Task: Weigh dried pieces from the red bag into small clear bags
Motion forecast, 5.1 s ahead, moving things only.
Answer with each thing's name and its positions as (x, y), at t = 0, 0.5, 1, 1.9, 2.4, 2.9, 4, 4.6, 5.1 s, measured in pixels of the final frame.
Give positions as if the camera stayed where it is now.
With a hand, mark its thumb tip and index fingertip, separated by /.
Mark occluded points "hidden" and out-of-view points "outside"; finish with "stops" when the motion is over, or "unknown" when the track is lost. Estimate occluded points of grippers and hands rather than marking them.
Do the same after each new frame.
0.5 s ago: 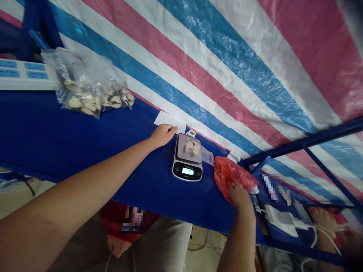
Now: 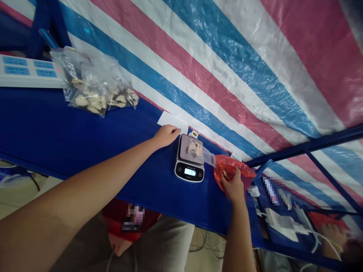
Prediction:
red plastic bag: (231, 172) (232, 171) (230, 176) (239, 179) stops
left hand: (181, 130)/(174, 138) (180, 130)/(173, 139) (180, 130)/(173, 139) (186, 136)/(183, 137) (178, 125)/(177, 127) (178, 123)/(164, 130) (182, 129)/(178, 133) (190, 144)/(189, 138) (189, 147)/(191, 135)
right hand: (222, 174)/(234, 167) (222, 173)/(229, 169) (238, 174)/(242, 173) (208, 154)/(209, 156) (221, 153)/(220, 161) (217, 153)/(224, 167) (215, 152)/(208, 155) (207, 153)/(200, 155) (209, 153)/(202, 151)

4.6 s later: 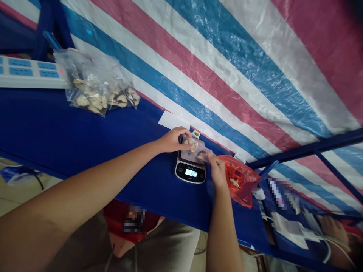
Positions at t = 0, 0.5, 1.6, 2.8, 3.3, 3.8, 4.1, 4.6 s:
small clear bag of dried pieces: (195, 150) (197, 149) (196, 149) (211, 145) (192, 131) (127, 97) stops
left hand: (191, 144)/(190, 138) (190, 147)/(192, 135) (175, 124)/(176, 124) (175, 125)/(177, 125) (176, 129)/(178, 129) unknown
right hand: (209, 153)/(202, 155) (211, 154)/(204, 151) (223, 155)/(228, 166) (226, 141)/(223, 136) (205, 108)/(198, 108) (154, 64)/(146, 52) (218, 170)/(216, 169) (234, 197)/(232, 188)

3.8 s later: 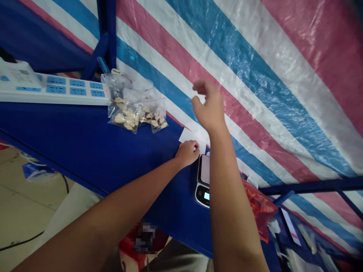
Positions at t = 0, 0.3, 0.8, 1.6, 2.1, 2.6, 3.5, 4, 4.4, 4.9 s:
red plastic bag: (258, 208) (258, 208) (264, 211) (272, 249) (296, 271) hidden (203, 192) (216, 179) (218, 190) (215, 198)
bunch of small clear zip bags: (126, 109) (126, 109) (126, 109) (126, 109) (126, 109) (126, 109) (126, 109) (143, 106) (143, 109) (190, 103)
right hand: (195, 98)/(191, 89) (245, 202)/(241, 200) (252, 227)/(249, 217) (271, 243)/(272, 222) (299, 246)/(289, 231) (343, 270)/(323, 251) (223, 156)/(212, 137) (220, 158)/(209, 139) (221, 160)/(210, 153) (221, 144)/(213, 155)

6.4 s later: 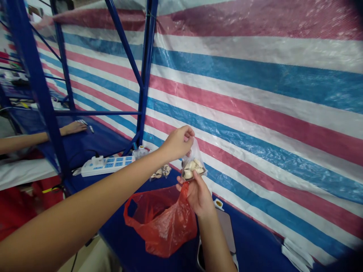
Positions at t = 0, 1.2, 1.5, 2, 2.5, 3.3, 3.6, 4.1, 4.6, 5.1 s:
red plastic bag: (163, 221) (161, 223) (168, 232) (166, 228) (167, 229) (166, 224) (165, 222) (165, 222) (165, 220) (165, 224)
bunch of small clear zip bags: (192, 163) (173, 204) (173, 205) (171, 207) (170, 209) (168, 206) (169, 202) (168, 198) (169, 194) (168, 198)
left hand: (194, 140)/(194, 138) (152, 190)/(151, 173) (168, 212)/(169, 188) (163, 207)/(166, 210) (162, 208)/(165, 210) (162, 193)/(162, 187) (164, 194)/(164, 185) (164, 190)/(164, 189) (163, 191)/(163, 194) (162, 190)/(158, 204)
right hand: (194, 170)/(188, 167) (185, 210)/(184, 202) (182, 216)/(177, 206) (179, 217)/(175, 211) (181, 210)/(178, 212) (183, 198)/(180, 203) (180, 192)/(177, 197) (179, 190)/(176, 194) (184, 184)/(181, 187) (179, 186)/(176, 191)

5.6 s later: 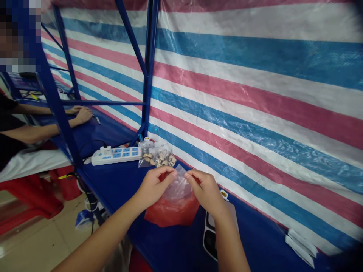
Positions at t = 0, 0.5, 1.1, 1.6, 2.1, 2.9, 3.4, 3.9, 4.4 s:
red plastic bag: (171, 209) (172, 209) (183, 198) (180, 199) (168, 202) stops
bunch of small clear zip bags: (178, 185) (177, 188) (203, 160) (266, 219) outside outside outside outside outside
left hand: (177, 173)/(177, 174) (176, 173)/(175, 176) (168, 171)/(167, 165) (173, 164)/(173, 156) outside outside outside outside outside
right hand: (187, 175)/(183, 181) (187, 176)/(184, 182) (224, 164)/(220, 166) (293, 229)/(290, 233) outside outside outside outside outside

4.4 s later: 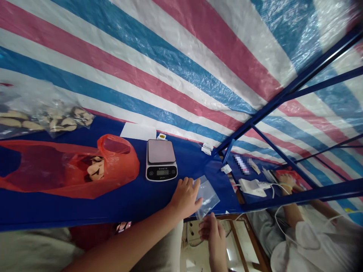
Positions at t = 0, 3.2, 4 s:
bunch of small clear zip bags: (206, 196) (183, 171) (183, 171)
left hand: (201, 197)/(199, 180) (58, 101)/(36, 91) (45, 107)/(50, 99)
right hand: (213, 212)/(204, 220) (167, 173)/(167, 165) outside/(52, 127)

